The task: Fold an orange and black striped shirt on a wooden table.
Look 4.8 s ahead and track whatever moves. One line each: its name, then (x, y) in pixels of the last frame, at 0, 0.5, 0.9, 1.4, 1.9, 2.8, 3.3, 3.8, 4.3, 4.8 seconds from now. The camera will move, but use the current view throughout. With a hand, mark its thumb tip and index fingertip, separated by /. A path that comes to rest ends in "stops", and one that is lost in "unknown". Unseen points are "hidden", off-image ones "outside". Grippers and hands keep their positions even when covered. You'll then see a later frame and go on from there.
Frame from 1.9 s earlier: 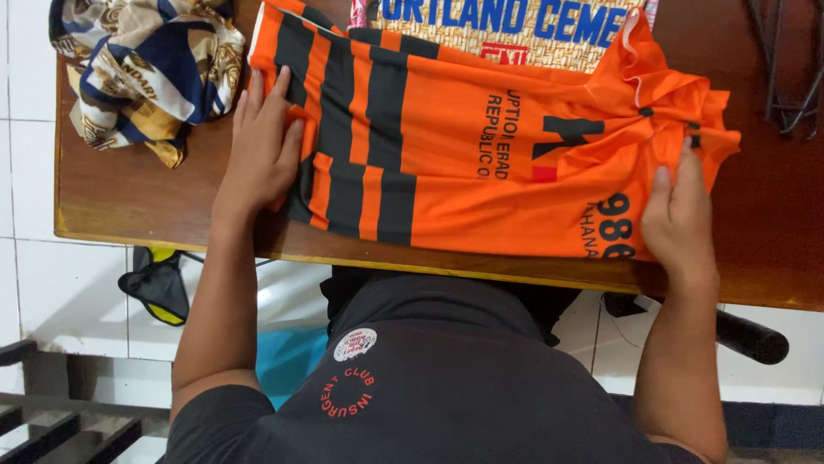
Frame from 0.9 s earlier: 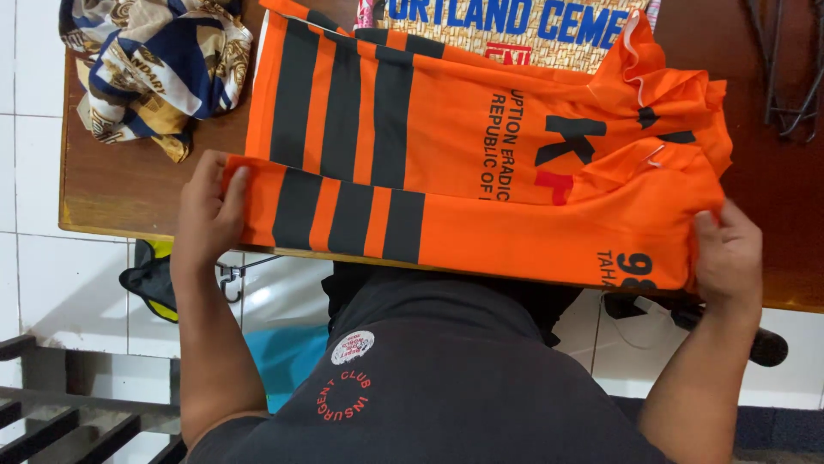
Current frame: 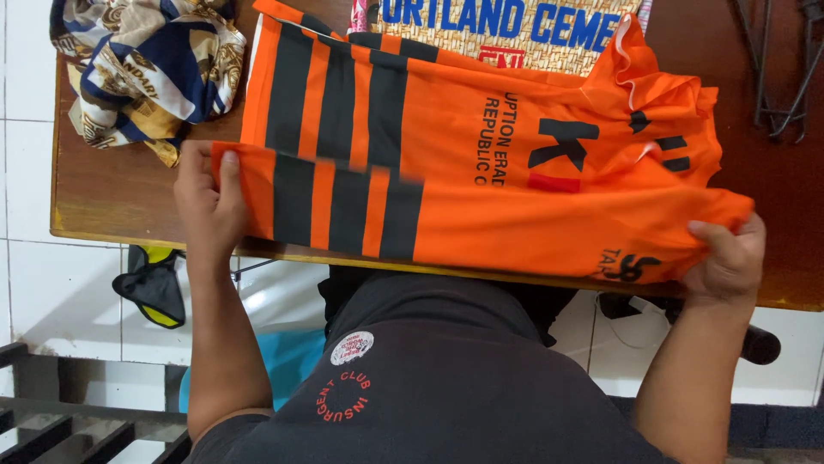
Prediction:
left hand: (226, 152)/(228, 159) (233, 148)/(235, 155) (232, 151)/(233, 159) (232, 152)/(234, 159) (231, 151)/(234, 157) (231, 172)/(226, 185) (234, 189)/(223, 200) (239, 173)/(223, 169) (242, 189)/(244, 173) (242, 147)/(256, 141)
right hand: (689, 224)/(702, 205) (668, 211)/(691, 228) (663, 209)/(671, 174) (654, 207)/(673, 216) (653, 196)/(702, 147) (673, 230)/(698, 184) (659, 226)/(688, 184) (687, 213)/(699, 181) (681, 219)/(690, 181) (698, 191)/(701, 159)

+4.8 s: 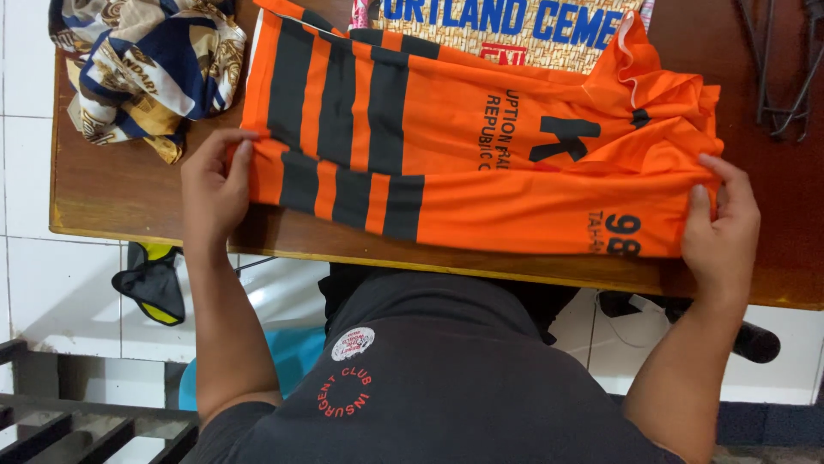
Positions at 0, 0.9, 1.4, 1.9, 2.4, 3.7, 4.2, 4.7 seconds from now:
orange and black striped shirt: (476, 150) (474, 166) (474, 166) (478, 166) (475, 166) (472, 168) (476, 164) (475, 158)
left hand: (244, 146)/(257, 140) (240, 206)/(249, 183) (253, 184)/(254, 164) (310, 197)/(296, 196) (308, 186)/(295, 184) (449, 277)/(467, 217) (348, 43)/outside (324, 44)/(325, 31)
right hand: (700, 191)/(703, 159) (685, 240)/(664, 227) (684, 227)/(676, 213) (666, 187)/(675, 193) (688, 187)/(697, 166) (493, 271)/(494, 210) (649, 112)/(682, 57) (685, 112)/(693, 126)

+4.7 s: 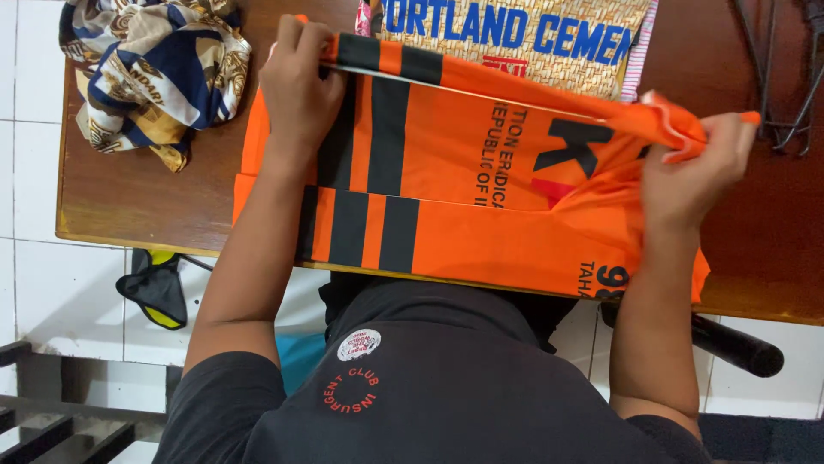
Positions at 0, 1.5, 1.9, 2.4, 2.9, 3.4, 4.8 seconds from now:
orange and black striped shirt: (474, 173) (472, 178) (473, 183) (475, 170) (491, 162) (481, 166) (487, 137)
left hand: (325, 60)/(326, 48) (244, 33)/(264, 28) (236, 37)/(261, 43) (242, 24)/(231, 39) (332, 106)/(324, 59) (348, 230)/(348, 175) (291, 93)/(303, 51)
right hand: (683, 129)/(691, 143) (705, 142)/(729, 107) (690, 154)/(710, 147) (681, 132)/(713, 121) (783, 150)/(791, 137) (594, 262)/(611, 204) (677, 144)/(706, 91)

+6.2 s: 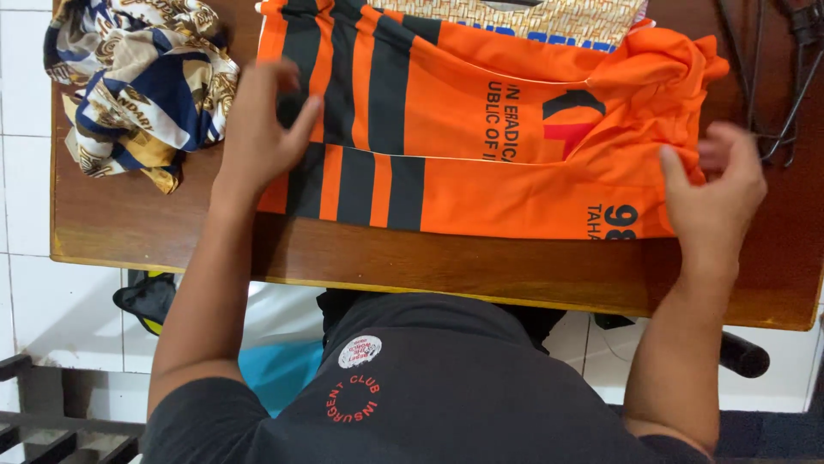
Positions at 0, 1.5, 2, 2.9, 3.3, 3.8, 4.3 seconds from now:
orange and black striped shirt: (482, 131) (481, 156) (477, 168) stops
left hand: (317, 96)/(298, 76) (218, 195)/(212, 195) (242, 233)/(237, 232) (236, 205)/(230, 203) (245, 208)/(242, 196) (249, 211)/(244, 198) (239, 209)/(229, 196)
right hand: (666, 147)/(721, 118) (731, 235)/(728, 226) (687, 285)/(677, 283) (703, 244)/(699, 234) (729, 204)/(731, 190) (679, 171)/(683, 170) (680, 194)/(705, 158)

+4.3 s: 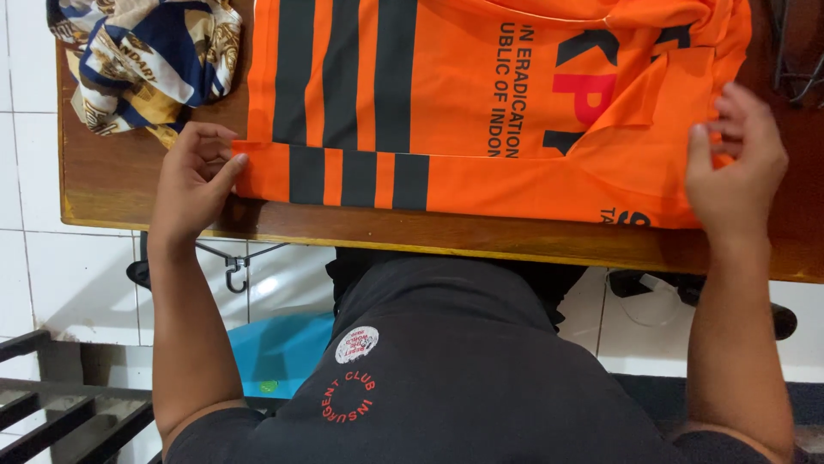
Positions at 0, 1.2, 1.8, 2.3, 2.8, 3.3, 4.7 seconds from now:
left hand: (244, 156)/(233, 142) (275, 147)/(275, 130) (344, 174)/(334, 112) (618, 176)/(633, 150) (616, 111)/(642, 98) (628, 124)/(643, 123) (597, 182)/(600, 178)
right hand: (702, 128)/(730, 84) (658, 169)/(685, 134) (591, 198)/(634, 134) (716, 102)/(711, 98) (680, 97)/(674, 110) (674, 119)/(662, 83) (703, 150)/(715, 143)

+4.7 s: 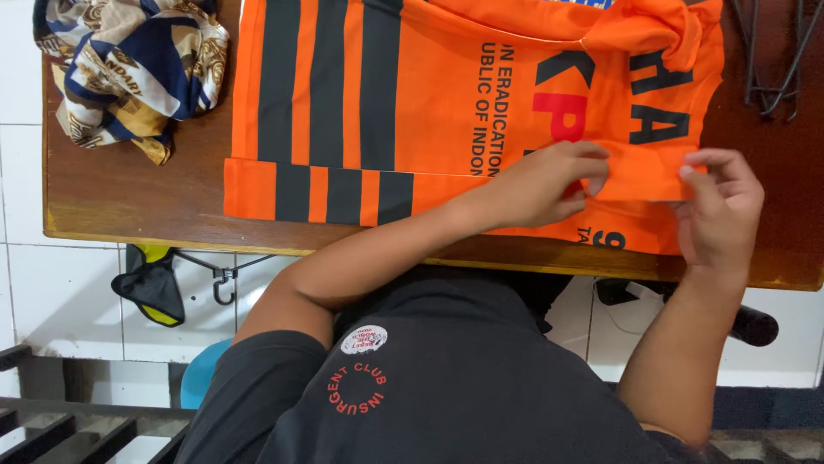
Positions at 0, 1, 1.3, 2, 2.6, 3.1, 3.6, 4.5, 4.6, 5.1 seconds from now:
left hand: (582, 199)/(585, 195) (553, 232)/(550, 225) (579, 219)/(604, 189) (493, 234)/(522, 192) (363, 6)/outside (342, 19)/(338, 30) (384, 110)/(345, 110) (345, 83)/(328, 79) (331, 76)/(322, 70) (273, 52)/(268, 34)
right hand: (685, 167)/(696, 160) (651, 234)/(654, 214) (651, 185)/(677, 148) (592, 181)/(614, 145) (539, 59)/(530, 53) (584, 37)/(534, 37) (623, 35)/(567, 33) (632, 66)/(645, 44) (652, 60)/(659, 34) (684, 47)/(662, 42)

